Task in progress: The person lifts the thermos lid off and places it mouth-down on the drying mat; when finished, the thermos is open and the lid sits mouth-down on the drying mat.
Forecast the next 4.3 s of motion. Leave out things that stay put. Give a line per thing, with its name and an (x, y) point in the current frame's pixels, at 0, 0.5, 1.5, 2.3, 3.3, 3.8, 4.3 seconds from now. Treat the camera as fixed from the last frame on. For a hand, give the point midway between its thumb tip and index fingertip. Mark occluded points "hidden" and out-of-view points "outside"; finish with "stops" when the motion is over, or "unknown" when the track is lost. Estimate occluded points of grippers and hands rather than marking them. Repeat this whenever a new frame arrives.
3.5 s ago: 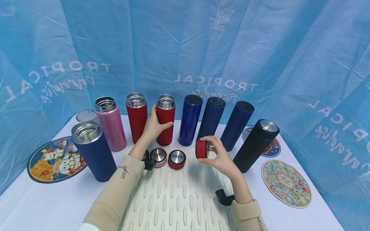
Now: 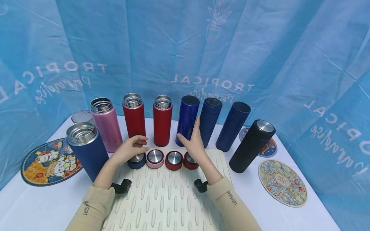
glossy blue thermos: (186, 123) (186, 123) (188, 123) (194, 127) (204, 146) (204, 148) (203, 151)
glossy blue thermos lid: (190, 103) (190, 103) (188, 104) (184, 116) (175, 140) (173, 143) (170, 148)
left hand: (145, 144) (145, 144) (146, 144) (145, 144) (146, 142) (159, 141) (168, 146)
right hand: (186, 124) (185, 117) (185, 116) (193, 129) (190, 145) (189, 147) (186, 150)

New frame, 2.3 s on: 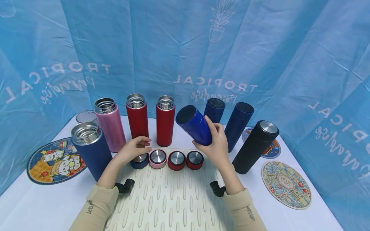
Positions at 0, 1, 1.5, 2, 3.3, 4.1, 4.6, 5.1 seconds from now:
glossy blue thermos: (197, 128) (207, 147) (207, 149) (206, 152) (205, 151) (207, 150) stops
glossy blue thermos lid: (187, 117) (178, 140) (176, 144) (173, 148) (169, 150) (172, 148) stops
left hand: (148, 144) (149, 142) (162, 141) (170, 146) (166, 140) (167, 143) (166, 140) (168, 144)
right hand: (196, 129) (193, 145) (192, 147) (189, 151) (188, 152) (190, 150) stops

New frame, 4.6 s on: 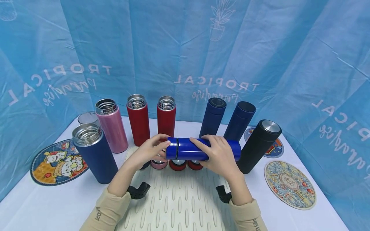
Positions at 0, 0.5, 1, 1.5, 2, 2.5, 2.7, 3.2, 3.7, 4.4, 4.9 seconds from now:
glossy blue thermos: (208, 150) (209, 149) (209, 150) (208, 150) (209, 149) (209, 149) (209, 149) (209, 149) (209, 148) (209, 145) (203, 135)

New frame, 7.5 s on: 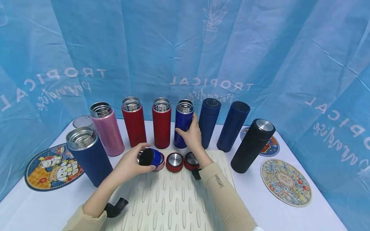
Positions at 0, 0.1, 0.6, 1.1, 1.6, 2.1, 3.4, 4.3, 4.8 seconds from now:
glossy blue thermos lid: (150, 158) (147, 161) (136, 177) (133, 179) stops
matte navy thermos: (207, 124) (207, 124) (207, 124) (207, 124) (207, 124) (207, 124) (208, 125) (204, 128) (205, 138)
matte navy thermos lid: (211, 105) (211, 105) (211, 105) (211, 105) (211, 105) (211, 105) (211, 106) (195, 117) (185, 131)
left hand: (150, 155) (147, 159) (138, 175) (135, 176) (133, 178) stops
right hand: (182, 119) (181, 119) (181, 120) (182, 120) (181, 120) (196, 121) (204, 118) (199, 128) (195, 136)

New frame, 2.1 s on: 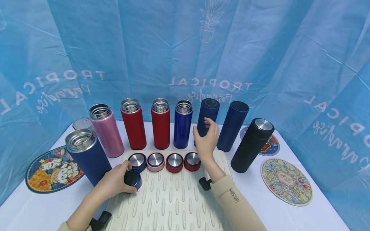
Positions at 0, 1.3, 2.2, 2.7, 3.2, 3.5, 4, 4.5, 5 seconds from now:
matte navy thermos: (205, 123) (207, 125) (203, 128) (203, 138) (206, 142) (205, 143) (206, 145) (206, 148) (205, 151)
matte navy thermos lid: (210, 106) (210, 106) (193, 117) (184, 131) (180, 137) (180, 138) (178, 141) (174, 145) (171, 151)
left hand: (132, 179) (131, 180) (132, 180) (133, 180) (134, 179) (138, 167) (155, 145) (165, 146) (168, 151)
right hand: (195, 122) (203, 118) (198, 128) (194, 137) (193, 141) (193, 141) (192, 143) (188, 147) (186, 150)

